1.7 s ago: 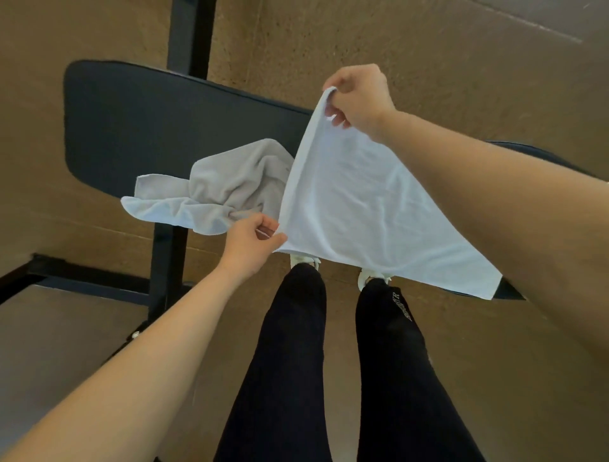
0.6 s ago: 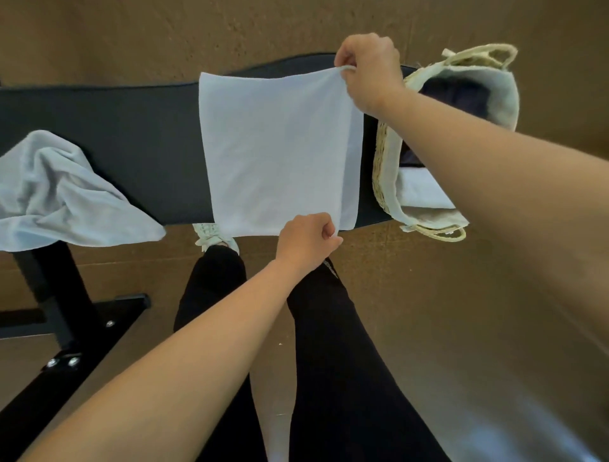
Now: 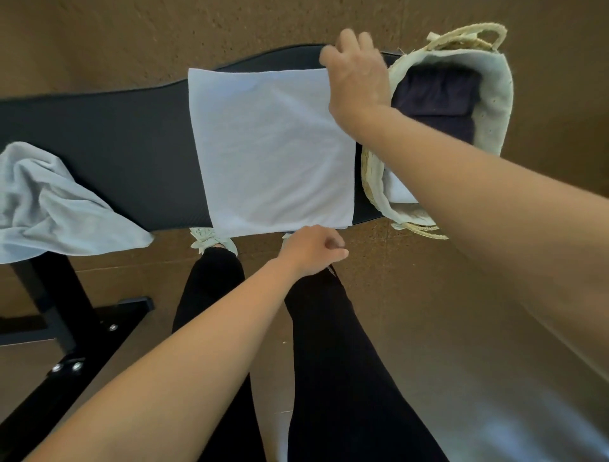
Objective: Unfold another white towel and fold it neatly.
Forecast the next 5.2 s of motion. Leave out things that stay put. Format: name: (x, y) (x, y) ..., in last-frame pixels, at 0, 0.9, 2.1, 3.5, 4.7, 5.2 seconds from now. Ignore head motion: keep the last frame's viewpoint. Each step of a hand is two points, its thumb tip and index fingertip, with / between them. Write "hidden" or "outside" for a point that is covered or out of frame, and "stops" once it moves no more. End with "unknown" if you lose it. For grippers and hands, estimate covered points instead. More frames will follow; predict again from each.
white towel: (273, 151) (278, 149) (252, 178) (257, 150) (231, 154) (272, 155)
left hand: (346, 250)/(344, 247) (225, 211)/(217, 222) (175, 233)/(169, 228) (198, 151)/(179, 139) (196, 168)/(178, 166) (255, 184)/(256, 144)
right hand: (352, 81)/(335, 57) (339, 205)/(353, 200) (298, 246)/(303, 242) (297, 180)/(298, 141) (223, 165)/(243, 133) (285, 168)/(301, 127)

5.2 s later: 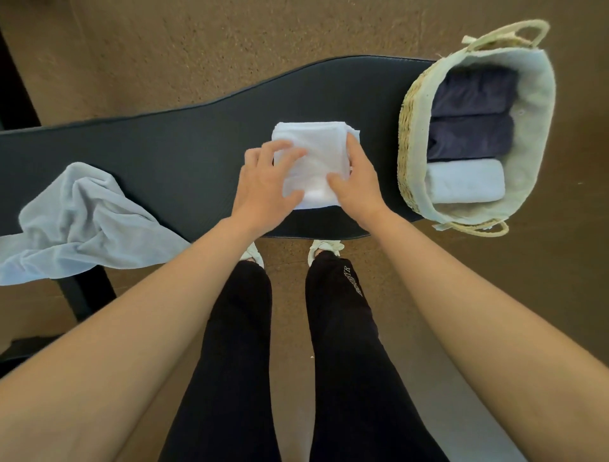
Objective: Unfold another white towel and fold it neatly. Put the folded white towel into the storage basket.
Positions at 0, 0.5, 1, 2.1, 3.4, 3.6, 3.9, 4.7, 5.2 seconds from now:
white towel: (314, 162) (320, 162) (315, 165) (333, 172) (476, 207) (493, 192) (466, 188) (460, 189) (461, 189)
left hand: (298, 191)/(299, 152) (318, 193)/(321, 146) (306, 168)/(277, 156) (335, 178)/(326, 162) (471, 225)/(466, 205) (485, 205)/(486, 173) (456, 201)/(452, 170) (444, 204)/(473, 170) (444, 199)/(467, 176)
right hand: (326, 174)/(340, 134) (332, 190)/(337, 147) (317, 192)/(326, 130) (343, 186)/(336, 168) (505, 204)/(511, 169) (523, 195)/(520, 168) (509, 188)/(498, 174) (487, 201)/(489, 166) (498, 195)/(491, 168)

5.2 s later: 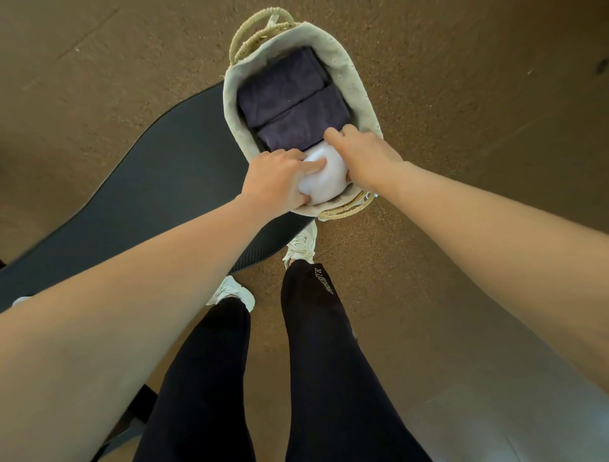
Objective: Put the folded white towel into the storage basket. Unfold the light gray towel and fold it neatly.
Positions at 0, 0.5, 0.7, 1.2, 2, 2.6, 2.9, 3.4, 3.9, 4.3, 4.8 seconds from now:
light gray towel: (19, 301) (19, 301) (19, 301) (19, 301) outside outside outside outside outside outside (9, 311)
left hand: (309, 192)/(321, 160) (262, 222)/(265, 193) (211, 267)/(215, 258) (70, 360)/(64, 346) (48, 354)/(52, 350) (64, 331)/(55, 309) (63, 310)/(63, 323) (48, 307)/(63, 298) outside/(5, 310) outside (52, 355)/(78, 331)
right hand: (360, 163)/(339, 142) (327, 201)/(322, 176) (250, 245)/(245, 233) (123, 317)/(126, 304) (93, 320)/(99, 317) (60, 299)/(69, 282) (87, 296)/(88, 291) (72, 291)/(113, 296) (84, 213)/(97, 224) outside (193, 277)/(200, 258)

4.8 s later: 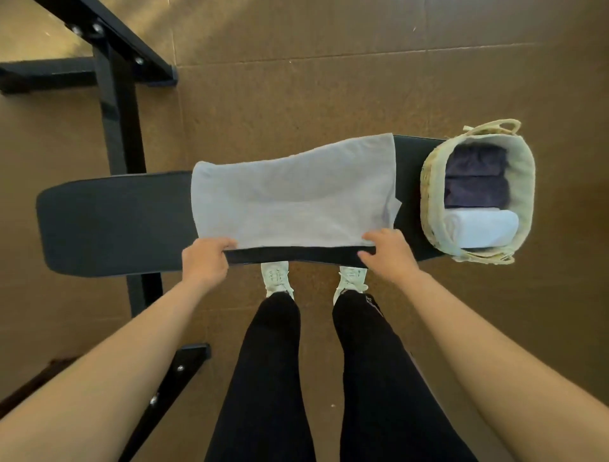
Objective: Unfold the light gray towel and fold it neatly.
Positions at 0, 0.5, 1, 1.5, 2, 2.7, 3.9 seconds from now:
light gray towel: (297, 200) (290, 205) (284, 205) (262, 208) (267, 206) (269, 203) (255, 206)
left hand: (213, 251)/(234, 244) (218, 244)/(212, 233) (192, 244)/(187, 248) (230, 256)/(227, 235) (242, 259)/(240, 233) (180, 211)/(168, 209) (177, 260)/(174, 266)
right hand: (361, 250)/(365, 240) (324, 260)/(320, 236) (303, 266)/(290, 237) (333, 251)/(322, 224) (331, 251)/(332, 244) (267, 246)/(245, 211) (245, 247)/(239, 217)

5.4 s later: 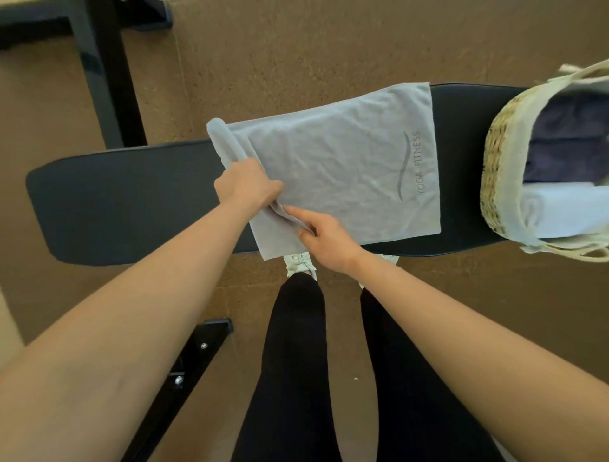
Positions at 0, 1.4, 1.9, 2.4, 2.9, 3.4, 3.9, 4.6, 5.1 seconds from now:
light gray towel: (338, 173) (381, 161) (373, 167) (370, 184) (367, 190) (379, 188) (377, 166) (372, 161) (371, 193)
left hand: (275, 184)/(263, 189) (417, 160)/(414, 151) (319, 232)/(291, 227) (309, 246)/(302, 249) (306, 251)/(303, 253) (298, 235)/(305, 228) (305, 141)/(307, 139) (319, 167)/(295, 160) (320, 208)/(311, 202)
right hand: (303, 231)/(286, 206) (444, 233)/(465, 221) (434, 219)/(441, 218) (430, 241)/(444, 233) (423, 246)/(425, 250) (449, 240)/(457, 219) (455, 147)/(447, 145) (414, 194)/(422, 148) (405, 218)/(404, 191)

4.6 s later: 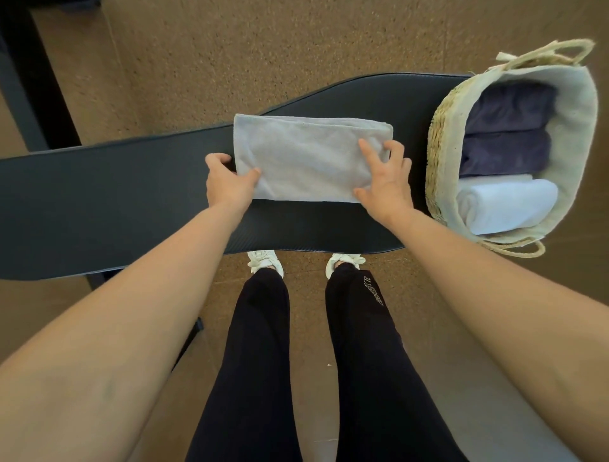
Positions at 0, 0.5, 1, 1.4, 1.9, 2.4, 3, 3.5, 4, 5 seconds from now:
light gray towel: (312, 159) (313, 193) (329, 190) (344, 187) (357, 192) (354, 188) (342, 201) (341, 199) (364, 198) (453, 209)
left hand: (256, 167)/(231, 160) (260, 211)/(251, 204) (298, 220)/(292, 185) (352, 216)/(340, 181) (341, 219)/(344, 180) (344, 219)/(350, 175) (327, 208)/(308, 183) (340, 205)/(318, 198) (372, 214)/(358, 200) (452, 225)/(455, 198)
right hand: (359, 191)/(364, 143) (349, 217)/(346, 189) (316, 220)/(311, 164) (348, 174)/(341, 166) (384, 193)/(388, 165) (366, 210)/(384, 166) (357, 217)/(369, 196) (339, 226)/(353, 174) (361, 202)/(369, 174) (483, 194)/(499, 147)

